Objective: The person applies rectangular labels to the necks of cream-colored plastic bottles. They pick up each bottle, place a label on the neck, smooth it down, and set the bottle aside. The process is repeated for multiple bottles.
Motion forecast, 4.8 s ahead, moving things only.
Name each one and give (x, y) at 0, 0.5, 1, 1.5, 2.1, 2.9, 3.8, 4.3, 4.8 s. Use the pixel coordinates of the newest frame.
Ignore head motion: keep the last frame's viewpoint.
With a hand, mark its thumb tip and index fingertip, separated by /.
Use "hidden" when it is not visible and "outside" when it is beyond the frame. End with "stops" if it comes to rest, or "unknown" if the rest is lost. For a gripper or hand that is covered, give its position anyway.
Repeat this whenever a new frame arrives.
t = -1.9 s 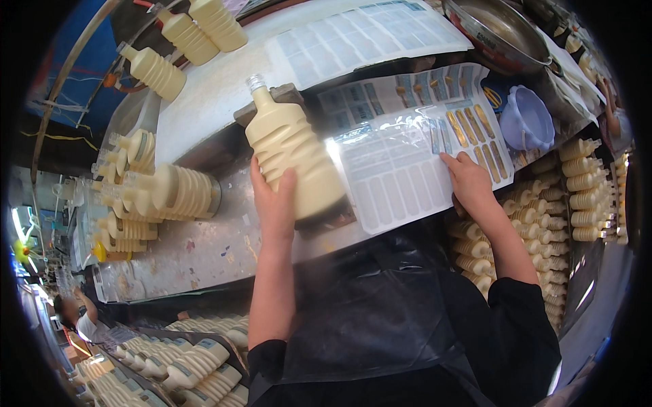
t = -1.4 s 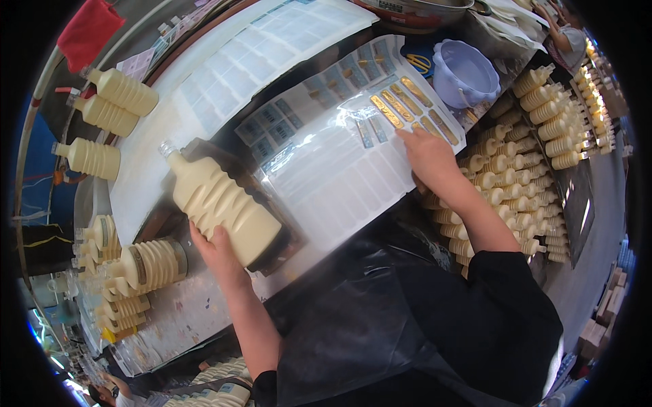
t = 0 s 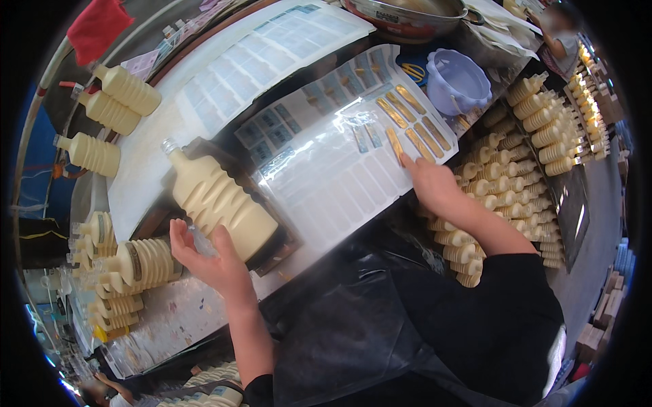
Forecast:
gold label strip: (394, 143) (399, 172) (314, 184) (197, 180) (205, 189) stops
brown flat scraper: hidden (427, 217) (365, 227) (265, 188) (266, 180) (265, 196) (263, 197) (260, 191) (236, 165)
left hand: (218, 227)/(175, 219) (369, 204)/(364, 187) (300, 190)/(300, 184) (178, 194)/(182, 196) (177, 204)/(180, 200) (193, 190)/(184, 191) (194, 188)/(183, 188) (197, 187)/(184, 187) (190, 188)/(183, 187)
right hand: (419, 181)/(404, 156) (407, 184)/(407, 186) (329, 186)/(309, 164) (212, 160)/(222, 165) (218, 154)/(224, 157) (217, 171)/(218, 164) (212, 174)/(219, 163) (214, 161)/(215, 161) (232, 150)/(231, 141)

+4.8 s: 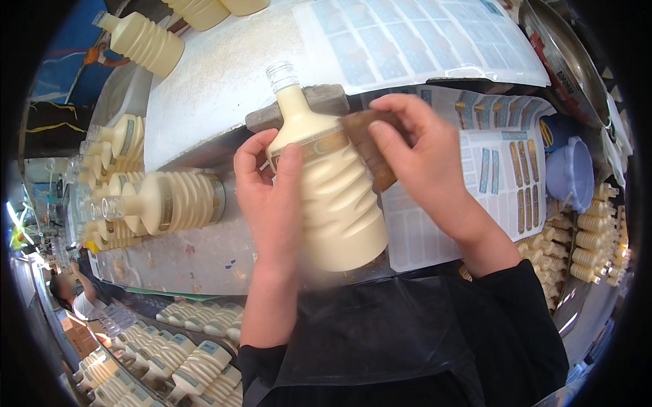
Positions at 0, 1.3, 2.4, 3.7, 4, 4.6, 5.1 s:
brown flat scraper: (371, 146) (383, 187) (289, 164) (350, 80) (356, 93) (371, 193) (377, 105)
left hand: (291, 145)/(273, 132) (275, 146)/(282, 130) (265, 154)/(285, 134) (277, 148)/(291, 134) (260, 156)/(288, 137) (283, 148)/(277, 130) (307, 181)/(294, 144)
right hand: (377, 125)/(375, 110) (336, 132)/(328, 119) (319, 200)/(288, 185) (356, 85)/(352, 48) (372, 91)/(352, 65) (325, 136)/(324, 129) (381, 89)/(374, 71)

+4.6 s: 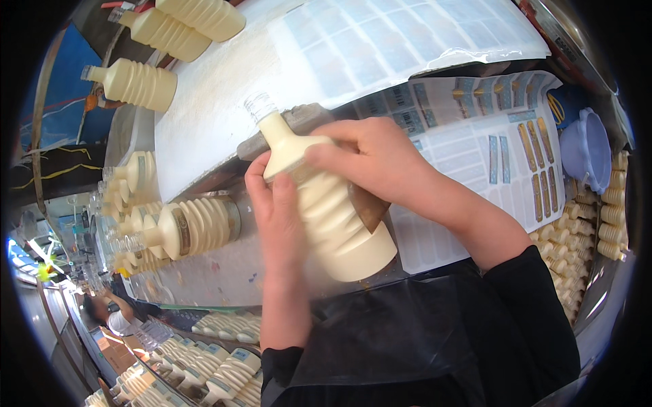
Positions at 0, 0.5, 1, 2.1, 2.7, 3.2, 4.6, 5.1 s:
cream ribbed bottle: (325, 201) (326, 200) (327, 198) (339, 197) (332, 195) (334, 215) (326, 198) (321, 199)
gold label strip: (300, 173) (304, 170) (310, 164) (307, 158) (314, 157) hidden (298, 161) (288, 165)
brown flat scraper: (368, 205) (360, 115) (354, 134) (291, 129) (320, 89) hidden (473, 217) (468, 192)
left hand: (278, 171)/(272, 152) (304, 200)/(292, 162) (322, 219)/(289, 163) (295, 167)/(297, 153) (262, 173)/(305, 154) (245, 173)/(285, 138) (326, 223)/(286, 183) (326, 236)/(272, 197)
right hand: (312, 156)/(315, 145) (359, 99)/(351, 80) (358, 126)/(360, 96) (298, 114)/(280, 92) (333, 96)/(320, 71) (245, 165)/(244, 147) (456, 169)/(456, 175) (466, 153)/(459, 129)

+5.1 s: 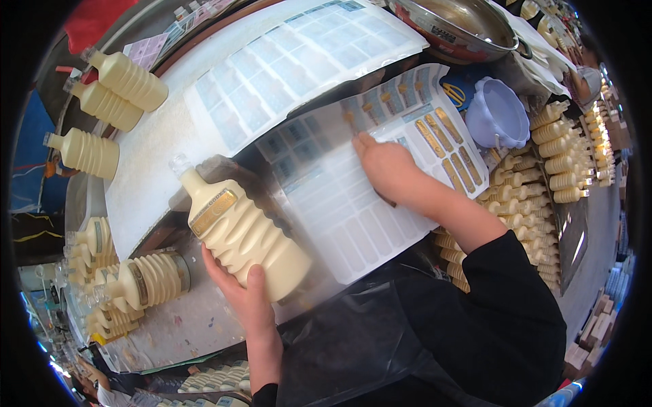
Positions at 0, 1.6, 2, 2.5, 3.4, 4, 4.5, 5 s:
cream ribbed bottle: (246, 236) (248, 231) (248, 222) (247, 226) stops
gold label strip: (213, 212) (216, 201) (217, 190) (215, 193) stops
blue and gold rectangular label: (354, 116) (287, 252) (286, 239) (282, 254) (283, 258) stops
brown flat scraper: (387, 198) hidden (340, 258) (343, 269) (340, 270) (343, 265) (339, 271) (343, 264)
left hand: (255, 265)/(207, 243) (236, 285)/(236, 254) (256, 267)/(237, 249) (257, 267)/(237, 254) (255, 273)/(237, 256) (251, 276)/(235, 256) (257, 276)/(237, 255) (273, 279)/(233, 257)
right hand: (375, 164)/(365, 145) (276, 304)/(269, 295) (290, 234)/(293, 218) (291, 251)/(286, 225) (293, 248)/(285, 226) (294, 243)/(287, 228) (291, 246)/(285, 226) (301, 239)/(288, 233)

